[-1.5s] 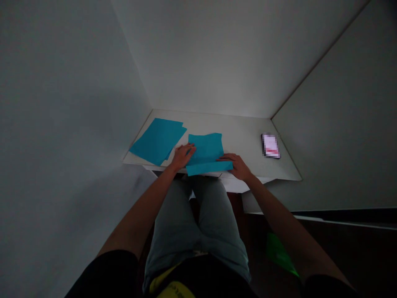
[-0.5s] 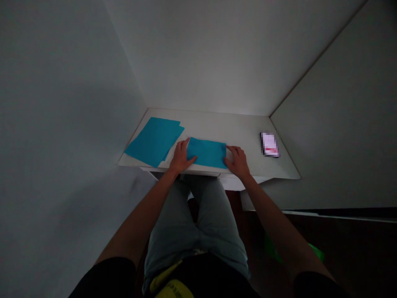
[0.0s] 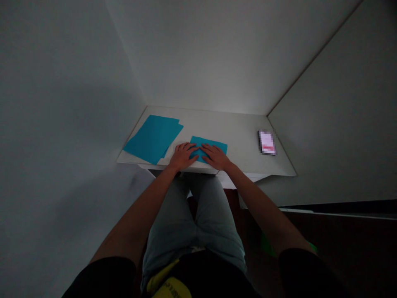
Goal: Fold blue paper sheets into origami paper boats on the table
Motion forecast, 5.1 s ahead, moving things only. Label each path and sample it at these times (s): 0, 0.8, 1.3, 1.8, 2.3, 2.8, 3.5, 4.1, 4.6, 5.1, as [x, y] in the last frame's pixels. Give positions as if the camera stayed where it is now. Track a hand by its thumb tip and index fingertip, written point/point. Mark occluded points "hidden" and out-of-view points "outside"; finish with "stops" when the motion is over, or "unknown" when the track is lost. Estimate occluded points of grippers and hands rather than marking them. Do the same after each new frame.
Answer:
left hand: [197, 156]/[199, 149] [198, 157]/[198, 148] [197, 164]/[200, 150] [200, 153]/[195, 144] [201, 156]/[209, 152] [199, 152]/[207, 153] [207, 159]/[207, 153] [199, 151]/[195, 144] [199, 170]/[201, 154] [197, 152]/[195, 154]
right hand: [203, 157]/[199, 148] [214, 163]/[212, 157] [218, 150]/[216, 147] [212, 155]/[213, 147] [216, 151]/[218, 144] [222, 153]/[220, 140] [211, 154]/[213, 147] [215, 150]/[215, 146] [211, 161]/[212, 151] [224, 157]/[225, 158]

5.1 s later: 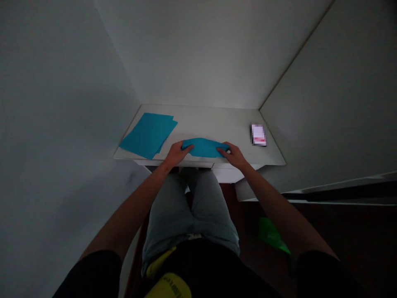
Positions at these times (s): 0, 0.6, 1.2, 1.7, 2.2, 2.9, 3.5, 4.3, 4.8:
blue paper sheet (origami boat): [205, 148] [206, 150] [207, 152] [202, 150] [202, 151] [207, 153] [207, 155] [208, 159] [208, 146]
left hand: [192, 146]/[190, 148] [192, 151]/[193, 143] [193, 155]/[194, 152] [187, 143]/[189, 142] [188, 144]/[188, 139] [194, 154]/[191, 145] [194, 154]/[192, 145] [195, 162]/[197, 156] [192, 150]/[192, 148]
right hand: [217, 149]/[219, 151] [219, 145]/[217, 140] [218, 145]/[214, 144] [214, 161]/[212, 152] [216, 157]/[215, 156] [222, 152]/[220, 146] [222, 152]/[220, 148] [219, 165]/[216, 156] [220, 150]/[222, 149]

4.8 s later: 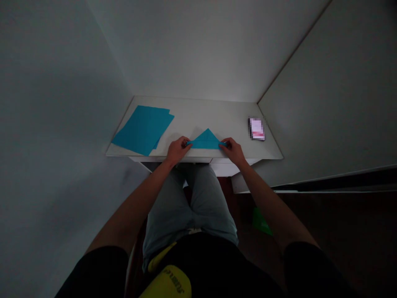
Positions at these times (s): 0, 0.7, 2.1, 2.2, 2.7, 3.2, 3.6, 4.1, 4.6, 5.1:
blue paper sheet (origami boat): [207, 141] [206, 142] [210, 140] [210, 140] [217, 137] [220, 133] [216, 133] [209, 135] [214, 140] [212, 139]
left hand: [191, 145]/[190, 143] [193, 148]/[194, 148] [203, 145]/[202, 138] [204, 144]/[203, 139] [205, 142]/[208, 137] [211, 140]/[214, 133] [211, 147]/[213, 135] [207, 136]/[207, 136] [208, 138]/[210, 130] [201, 138]/[204, 134]
right hand: [219, 145]/[221, 144] [218, 148]/[218, 147] [221, 139]/[221, 141] [223, 138]/[222, 141] [219, 140]/[226, 135] [221, 138]/[228, 132] [218, 137]/[221, 135] [214, 141]/[213, 141] [216, 138]/[218, 136] [222, 140]/[218, 136]

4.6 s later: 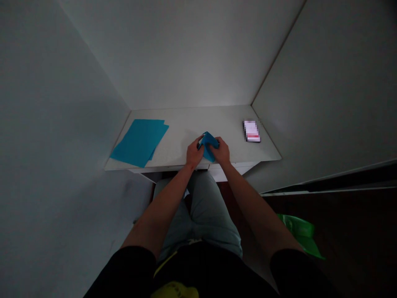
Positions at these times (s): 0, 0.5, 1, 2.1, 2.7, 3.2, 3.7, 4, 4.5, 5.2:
blue paper sheet (origami boat): [208, 146] [206, 145] [202, 142] [199, 150] [200, 149] [198, 149] [199, 150] [201, 150] [204, 143] [205, 145]
left hand: [202, 145]/[203, 136] [195, 145]/[198, 141] [196, 144]/[195, 140] [190, 151]/[194, 147] [191, 145]/[189, 147] [192, 145]/[189, 140] [194, 150]/[193, 145] [196, 153]/[195, 146] [201, 151]/[199, 149] [209, 156]/[204, 153]
right hand: [210, 144]/[212, 142] [215, 146]/[212, 142] [211, 149]/[210, 144] [209, 152]/[203, 150] [208, 145]/[208, 142] [207, 149]/[204, 143] [207, 151]/[205, 144] [207, 151]/[207, 145] [207, 146]/[209, 141] [205, 151]/[204, 146]

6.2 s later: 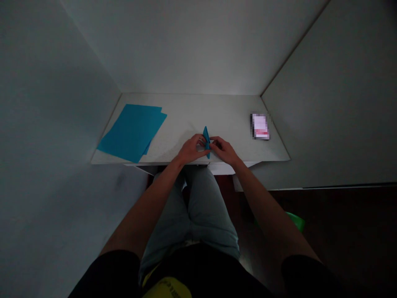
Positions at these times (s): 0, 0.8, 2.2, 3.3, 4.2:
blue paper sheet (origami boat): [207, 142] [208, 139] [207, 146] [208, 133] [206, 138]
left hand: [208, 151]/[205, 142] [209, 153]/[206, 140] [205, 139]/[205, 141] [192, 126]/[190, 134] [193, 128]/[190, 140]
right hand: [209, 145]/[207, 140] [209, 147]/[208, 140] [212, 139]/[213, 142] [222, 132]/[225, 138] [220, 134]/[217, 148]

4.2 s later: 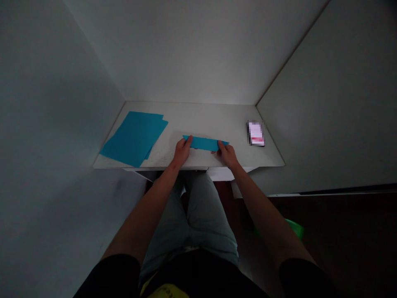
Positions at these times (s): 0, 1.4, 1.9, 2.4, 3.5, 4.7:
blue paper sheet (origami boat): [205, 144] [230, 118] [246, 116] stops
blue paper sheet: [134, 138] [134, 138] [134, 138] [134, 138] [136, 137] [146, 132]
left hand: [193, 134]/[190, 146] [187, 131]/[188, 135] [190, 134]/[190, 137] [154, 147]/[149, 139] [136, 157]/[135, 150] [164, 141]/[169, 140]
right hand: [218, 141]/[216, 154] [228, 132]/[224, 130] [229, 134]/[234, 123] [218, 136]/[220, 132] [218, 137]/[217, 136] [218, 137]/[217, 138]

